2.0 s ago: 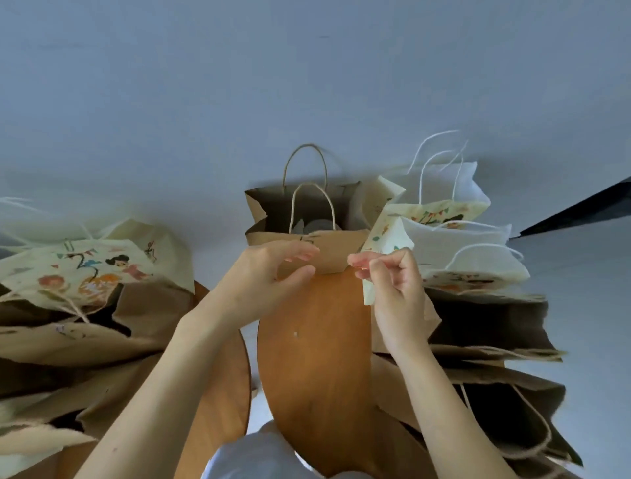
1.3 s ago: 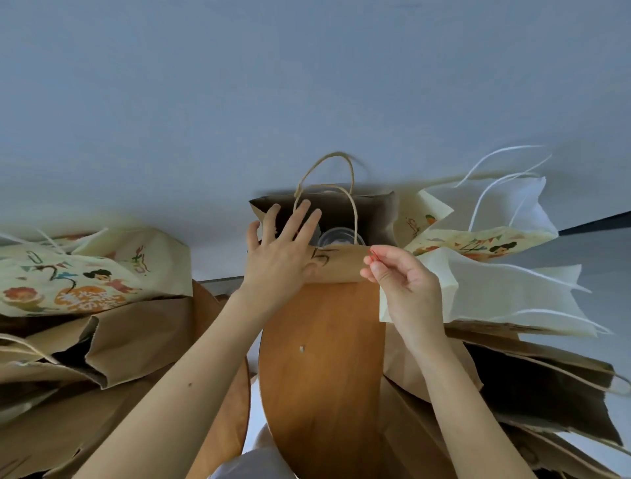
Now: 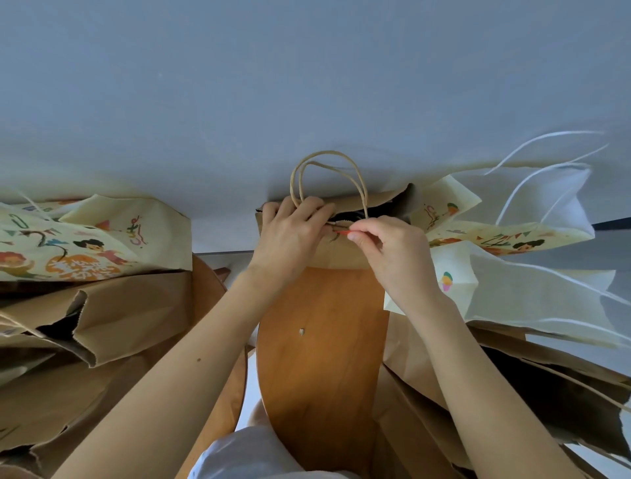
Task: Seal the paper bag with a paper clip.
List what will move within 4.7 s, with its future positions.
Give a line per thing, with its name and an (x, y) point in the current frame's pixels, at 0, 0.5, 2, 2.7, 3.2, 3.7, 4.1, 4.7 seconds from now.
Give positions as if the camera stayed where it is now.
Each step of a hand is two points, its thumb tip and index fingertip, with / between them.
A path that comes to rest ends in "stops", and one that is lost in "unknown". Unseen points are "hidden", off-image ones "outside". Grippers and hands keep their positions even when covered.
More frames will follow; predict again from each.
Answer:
red paper clip: (342, 230) (334, 222) (334, 218) (334, 214) (333, 217) (327, 218) (334, 217) (338, 223)
left hand: (325, 219)/(324, 211) (321, 211)/(322, 218) (319, 212)/(317, 221) (320, 212)/(321, 217) (321, 214)/(323, 219) (317, 214)/(320, 217) (316, 215)/(320, 215) (287, 241)/(296, 217)
right hand: (352, 229)/(350, 227) (341, 210)/(344, 215) (344, 206)/(347, 212) (341, 201)/(345, 211) (340, 209)/(344, 213) (334, 217)/(340, 223) (354, 216)/(355, 208) (385, 235)/(375, 205)

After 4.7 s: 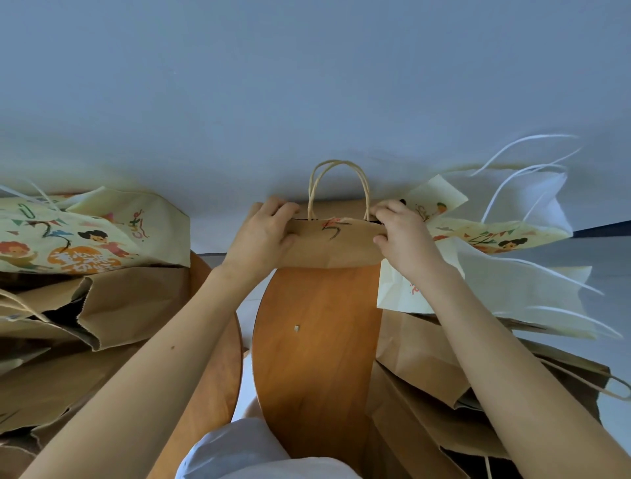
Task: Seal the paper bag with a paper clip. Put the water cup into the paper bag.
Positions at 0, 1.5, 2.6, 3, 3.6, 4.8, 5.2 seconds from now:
red paper clip: (333, 220) outside outside stops
brown paper bag marked 5: (333, 239) outside outside outside stops
left hand: (285, 236)/(293, 214) outside outside outside unknown
right hand: (378, 231)/(369, 203) outside outside outside unknown

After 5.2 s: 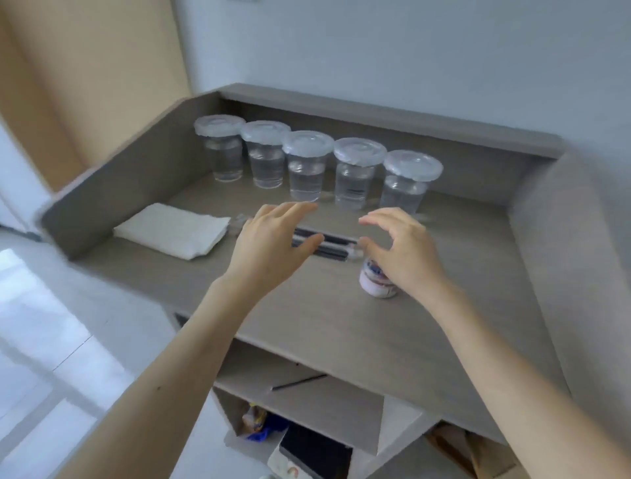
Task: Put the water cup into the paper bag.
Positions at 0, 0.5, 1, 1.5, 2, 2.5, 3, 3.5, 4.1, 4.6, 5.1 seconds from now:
lidded clear water cup: (406, 184) (406, 184) (413, 193) (471, 250) outside hidden hidden hidden hidden hidden outside
left hand: (320, 233)/(313, 201) (370, 183)/(374, 159) (366, 173)/(370, 157) (396, 218)/(412, 203) outside outside unknown
right hand: (364, 240)/(360, 223) (393, 191)/(413, 162) (399, 185)/(416, 163) (453, 238)/(487, 214) outside unknown

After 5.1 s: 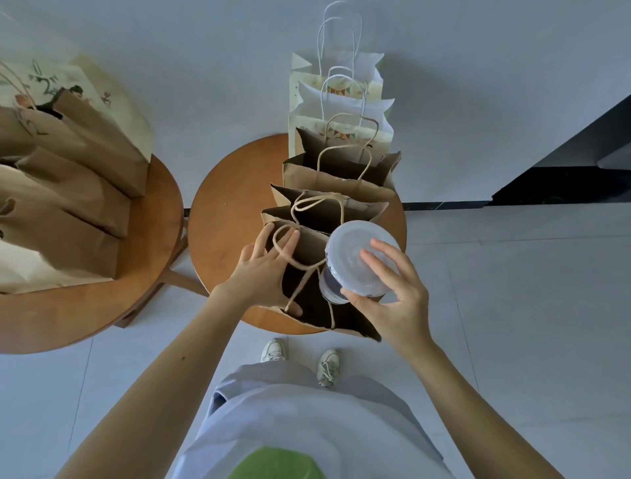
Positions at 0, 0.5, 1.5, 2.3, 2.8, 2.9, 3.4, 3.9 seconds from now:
lidded clear water cup: (357, 262) (333, 278) (310, 281) (300, 274) (302, 282) (303, 287) (318, 301) (318, 303)
left hand: (302, 300)/(299, 228) (305, 301)/(299, 222) (290, 294)/(297, 208) (282, 289)/(301, 215) (284, 291)/(300, 214) (285, 291)/(301, 214) (293, 285)/(307, 209) (277, 257)/(291, 221)
right hand: (345, 286)/(365, 247) (325, 307)/(330, 269) (316, 307)/(314, 285) (303, 294)/(304, 267) (298, 296)/(307, 273) (298, 301)/(307, 277) (321, 309)/(318, 286) (346, 297)/(341, 281)

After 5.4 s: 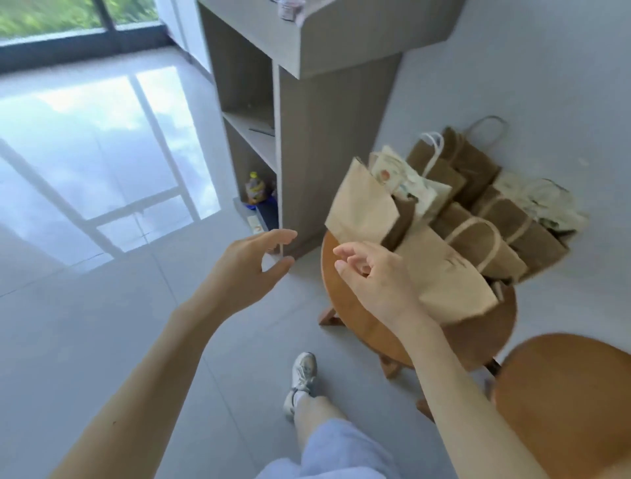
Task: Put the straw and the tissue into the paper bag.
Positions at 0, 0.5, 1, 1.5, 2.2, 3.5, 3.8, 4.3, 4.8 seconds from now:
wrapped black straw: hidden hidden hidden hidden outside (215, 17) (230, 51) (288, 174) (438, 314)
white tissue: hidden outside outside outside outside outside (199, 23) (262, 153) (416, 285)
left hand: (290, 257)/(297, 233) (192, 95)/(192, 81) outside outside outside outside (200, 22)/(200, 18) (276, 156)/(274, 158) (431, 290)/(425, 294)
right hand: (337, 260)/(331, 250) (224, 90)/(219, 85) outside outside outside outside (210, 33)/(203, 26) (274, 139)/(276, 136) (435, 288)/(438, 281)

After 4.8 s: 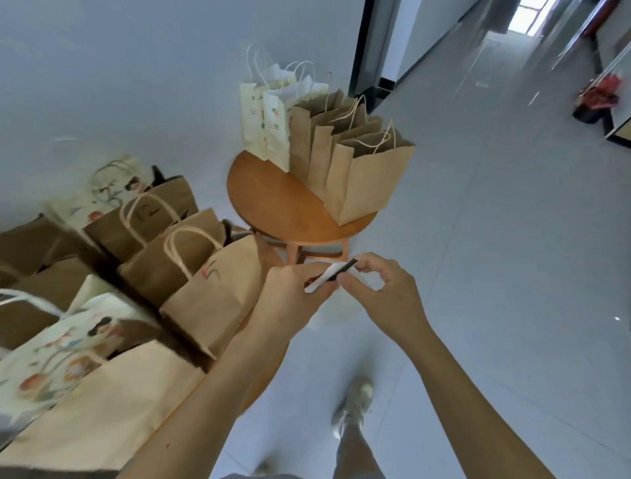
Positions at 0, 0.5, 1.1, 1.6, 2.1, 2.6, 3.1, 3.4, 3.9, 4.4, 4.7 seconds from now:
plain brown paper bag: (370, 178) (370, 178) (368, 173) (368, 169) (368, 167) (367, 160) (368, 154) (372, 151) (385, 153) stops
wrapped black straw: (339, 272) (407, 175) (409, 110) (408, 87) (390, 136) (391, 141) hidden hidden hidden hidden hidden
white tissue: (333, 291) (424, 162) (419, 95) (419, 71) (395, 123) (391, 136) hidden hidden hidden hidden hidden
left hand: (331, 278)/(338, 283) (399, 168)/(398, 158) (366, 144)/(367, 144) (376, 152)/(356, 138) (385, 161)/(352, 137) (382, 159)/(349, 133) (378, 154)/(348, 129) (371, 146)/(352, 127) (372, 126)/(357, 117) (370, 219)/(341, 212) (373, 395)/(329, 404)
right hand: (337, 274)/(344, 271) (422, 151)/(425, 151) (416, 86)/(417, 83) (421, 59)/(419, 59) (397, 118)/(394, 116) (391, 134)/(382, 131) (392, 133)/(382, 122) (395, 126)/(387, 113) (388, 107)/(380, 100) (372, 189)/(368, 185) (358, 338)/(351, 345)

